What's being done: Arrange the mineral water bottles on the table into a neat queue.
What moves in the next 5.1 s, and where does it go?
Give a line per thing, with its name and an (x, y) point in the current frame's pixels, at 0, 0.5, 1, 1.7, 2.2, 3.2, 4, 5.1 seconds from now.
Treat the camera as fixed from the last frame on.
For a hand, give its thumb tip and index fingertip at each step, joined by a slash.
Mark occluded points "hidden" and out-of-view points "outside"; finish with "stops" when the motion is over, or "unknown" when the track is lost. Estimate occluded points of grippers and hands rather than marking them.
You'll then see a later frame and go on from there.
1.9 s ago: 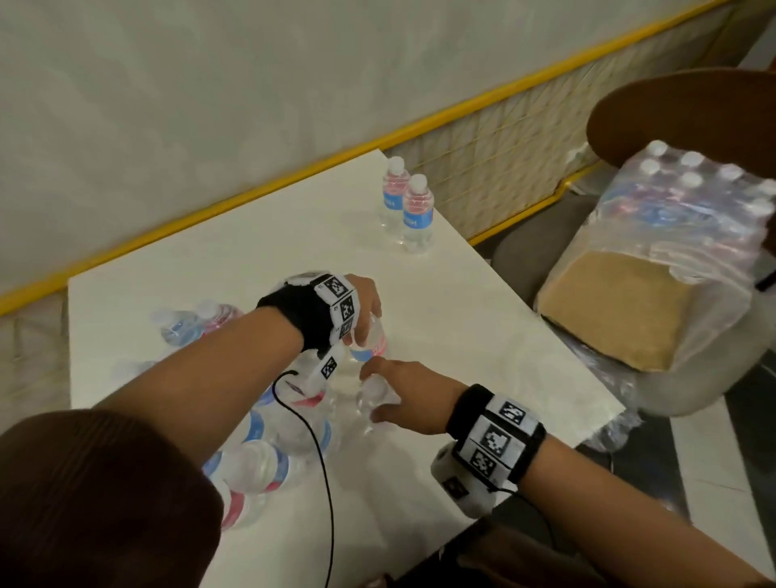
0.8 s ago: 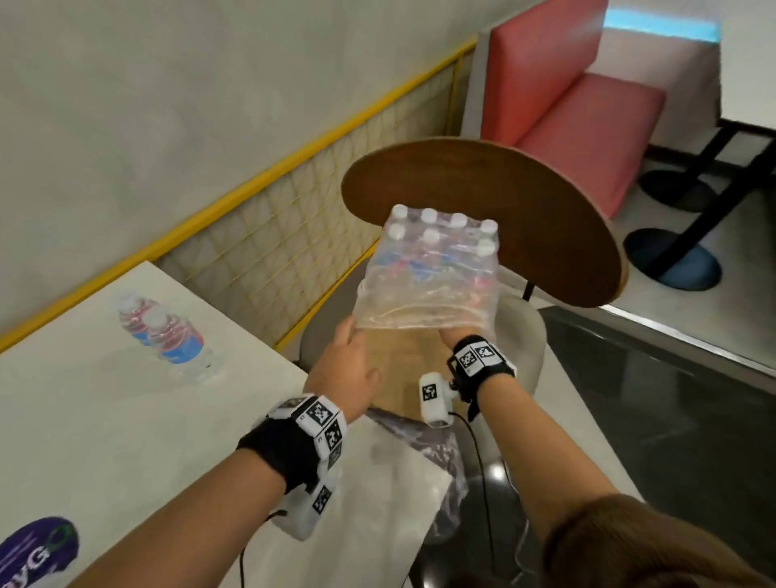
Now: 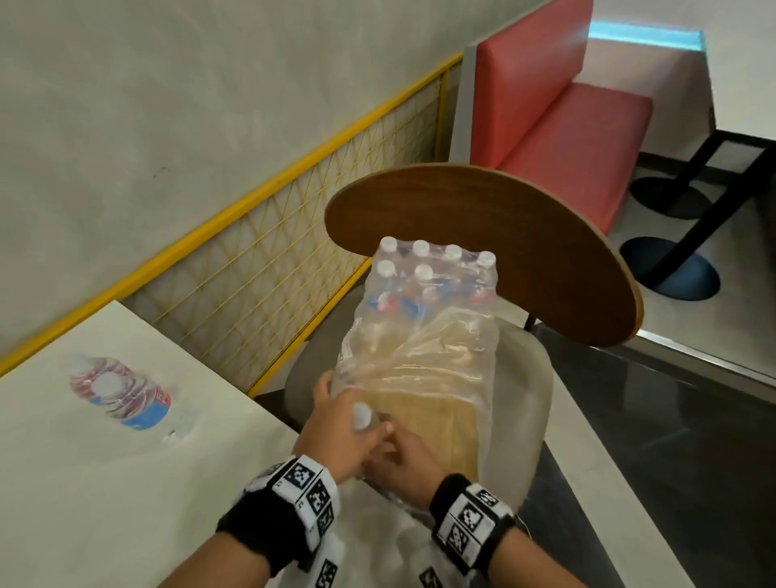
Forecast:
small water bottle: (366, 427) (364, 428) (324, 504) outside outside stops
small water bottle: (422, 295) (417, 311) (366, 482) outside outside outside outside outside
left hand: (397, 426)/(374, 399) (390, 420)/(370, 413) (336, 522)/(321, 485) outside outside outside outside outside
right hand: (362, 458)/(363, 418) (408, 343)/(419, 311) (387, 478)/(374, 448) outside outside outside outside outside

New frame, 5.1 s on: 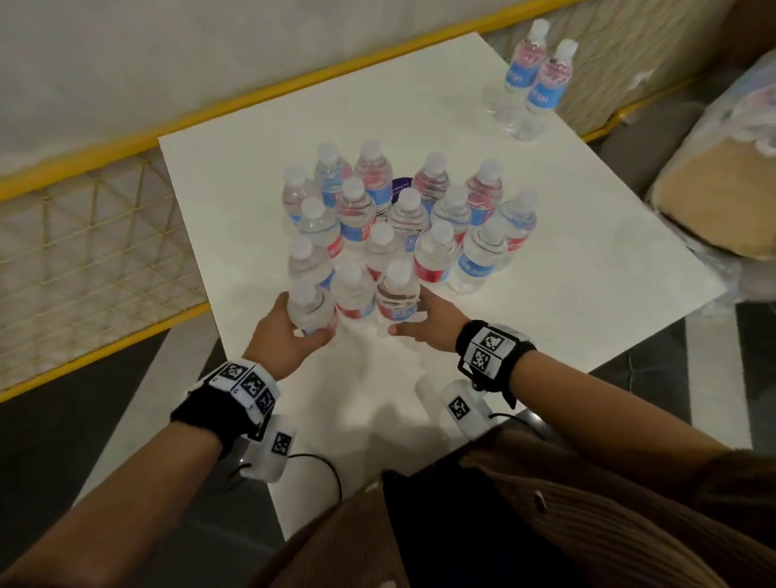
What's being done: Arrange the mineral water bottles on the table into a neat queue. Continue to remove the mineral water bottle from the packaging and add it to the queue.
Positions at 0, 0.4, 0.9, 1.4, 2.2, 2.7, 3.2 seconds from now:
small water bottle: (514, 224) (514, 224) (514, 224) (514, 224) (470, 258) (454, 268) hidden
small water bottle: (480, 252) (480, 252) (472, 258) (451, 279) (451, 279) (451, 279) hidden
small water bottle: (483, 194) (483, 194) (483, 194) (483, 194) (484, 207) (470, 224) hidden
small water bottle: (398, 295) (385, 282) (385, 282) (385, 282) (385, 282) (385, 282) hidden
small water bottle: (312, 309) (306, 285) (306, 289) hidden hidden hidden hidden
left hand: (333, 329)/(312, 296) (352, 297)/(287, 243) (450, 251)/(467, 214) (420, 231)/(429, 230) (487, 186)/(503, 177) (494, 192)/(484, 184) (616, 234)/(612, 206)
right hand: (383, 329)/(402, 285) (430, 323)/(441, 313) (452, 289)/(473, 260) (449, 309)/(460, 286) (470, 283)/(473, 240) (468, 299)/(469, 253) (570, 283)/(572, 270)

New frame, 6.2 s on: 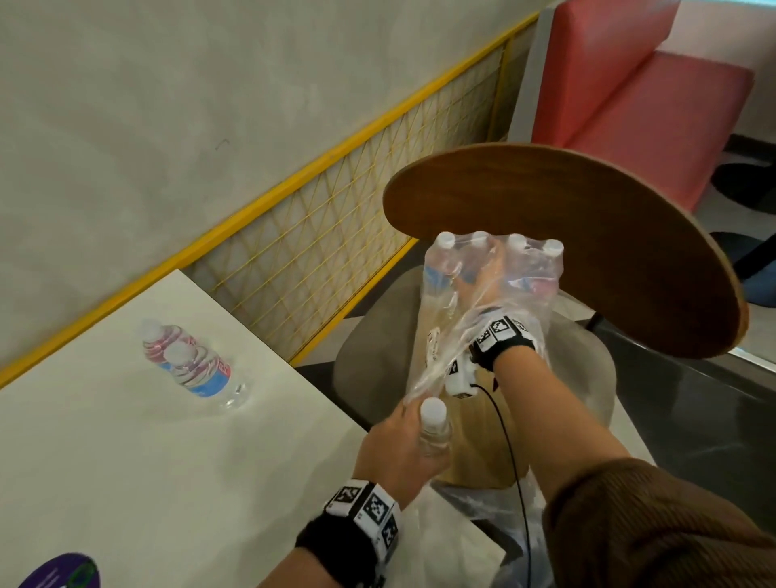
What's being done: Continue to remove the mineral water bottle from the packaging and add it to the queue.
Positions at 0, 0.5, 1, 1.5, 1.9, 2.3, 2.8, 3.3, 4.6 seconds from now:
small water bottle: (433, 429) (419, 431) (294, 503) outside outside outside outside hidden hidden
small water bottle: hidden (494, 338) outside outside outside outside outside hidden outside
left hand: (453, 441)/(436, 402) (443, 442)/(417, 403) (323, 542)/(303, 484) outside outside outside outside outside outside

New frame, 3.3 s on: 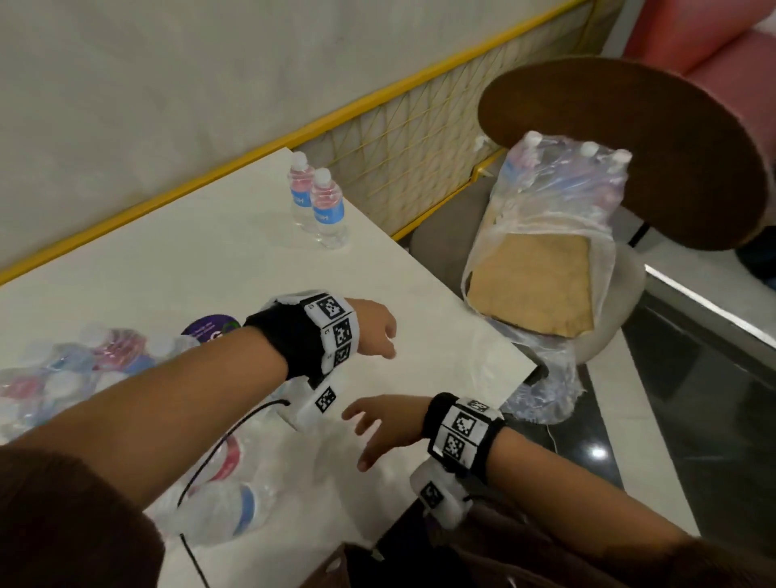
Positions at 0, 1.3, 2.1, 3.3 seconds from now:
small water bottle: hidden hidden (250, 384) (241, 408)
small water bottle: hidden (363, 442) (295, 390) (253, 448)
left hand: (400, 346)/(395, 326) (383, 430)/(383, 414) (264, 393)/(261, 348) (242, 399)/(270, 378)
right hand: (355, 462)/(343, 413) (415, 387)/(405, 370) (286, 403)/(288, 371) (251, 489)/(257, 422)

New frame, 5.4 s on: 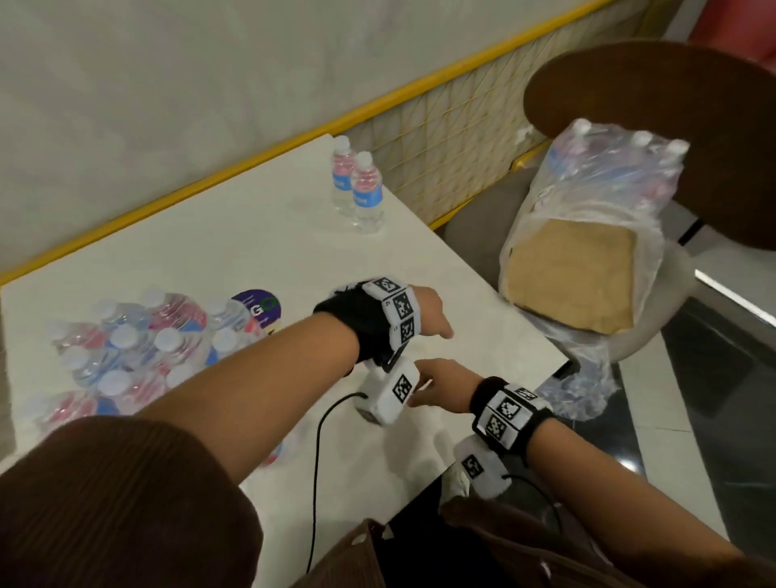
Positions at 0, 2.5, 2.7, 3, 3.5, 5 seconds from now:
clear plastic packaging with cardboard base: (584, 236) (602, 235) (603, 235) (610, 227) (606, 224) (611, 241)
small water bottle: (661, 173) (661, 173) (661, 173) (648, 196) (628, 230) (332, 340)
left hand: (451, 328)/(431, 317) (574, 242)/(608, 230) (572, 248)/(602, 232) (593, 246)/(587, 226) (579, 243)/(577, 222) (402, 280)/(396, 254)
right hand: (405, 401)/(404, 382) (592, 245)/(583, 231) unknown

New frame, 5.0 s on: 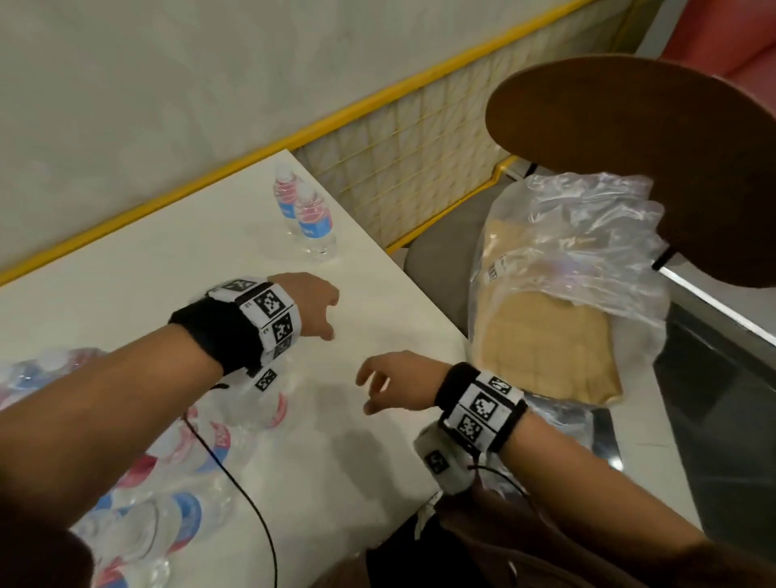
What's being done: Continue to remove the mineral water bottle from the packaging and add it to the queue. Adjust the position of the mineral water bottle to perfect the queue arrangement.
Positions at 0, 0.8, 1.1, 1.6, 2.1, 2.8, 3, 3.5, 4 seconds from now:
clear plastic packaging with cardboard base: (564, 291) (571, 268) (567, 268) (545, 257) (588, 282) (591, 289) stops
small water bottle: hidden (249, 346) (249, 346) (249, 346) (249, 346) (244, 359) (242, 362) (316, 300) (352, 265)
small water bottle: (564, 269) (603, 259) (540, 298) (472, 290) (388, 311) (315, 354) (313, 356) (371, 298) (389, 284)
left hand: (336, 332)/(335, 298) (512, 318)/(525, 264) (525, 331)/(528, 297) (480, 318)/(479, 276) (409, 317)/(396, 284) (309, 323)/(290, 288) (253, 340)/(240, 287) (316, 300)/(321, 265) (364, 286)/(325, 257)
right hand: (362, 410)/(359, 386) (563, 294)/(557, 290) (521, 302)/(513, 295) (473, 276)/(459, 274) (620, 289)/(624, 273) (430, 342)/(431, 307) (314, 396)/(329, 333) (365, 317)/(381, 282) (388, 319)/(398, 274)

